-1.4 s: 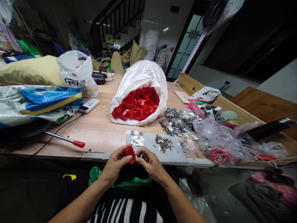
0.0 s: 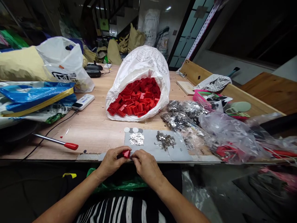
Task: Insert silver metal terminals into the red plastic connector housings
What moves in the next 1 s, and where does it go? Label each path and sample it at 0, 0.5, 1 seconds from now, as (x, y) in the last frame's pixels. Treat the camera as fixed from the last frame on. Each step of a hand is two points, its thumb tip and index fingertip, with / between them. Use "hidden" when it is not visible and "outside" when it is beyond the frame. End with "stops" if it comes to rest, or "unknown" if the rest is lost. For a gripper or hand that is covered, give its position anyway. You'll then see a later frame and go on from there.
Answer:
small silver metal terminal: (134, 156) (137, 156) (131, 163)
left hand: (130, 159)/(132, 150) (129, 161)/(129, 152) (123, 153)/(126, 154)
right hand: (135, 158)/(131, 159) (140, 159)/(134, 156) (132, 166)/(127, 154)

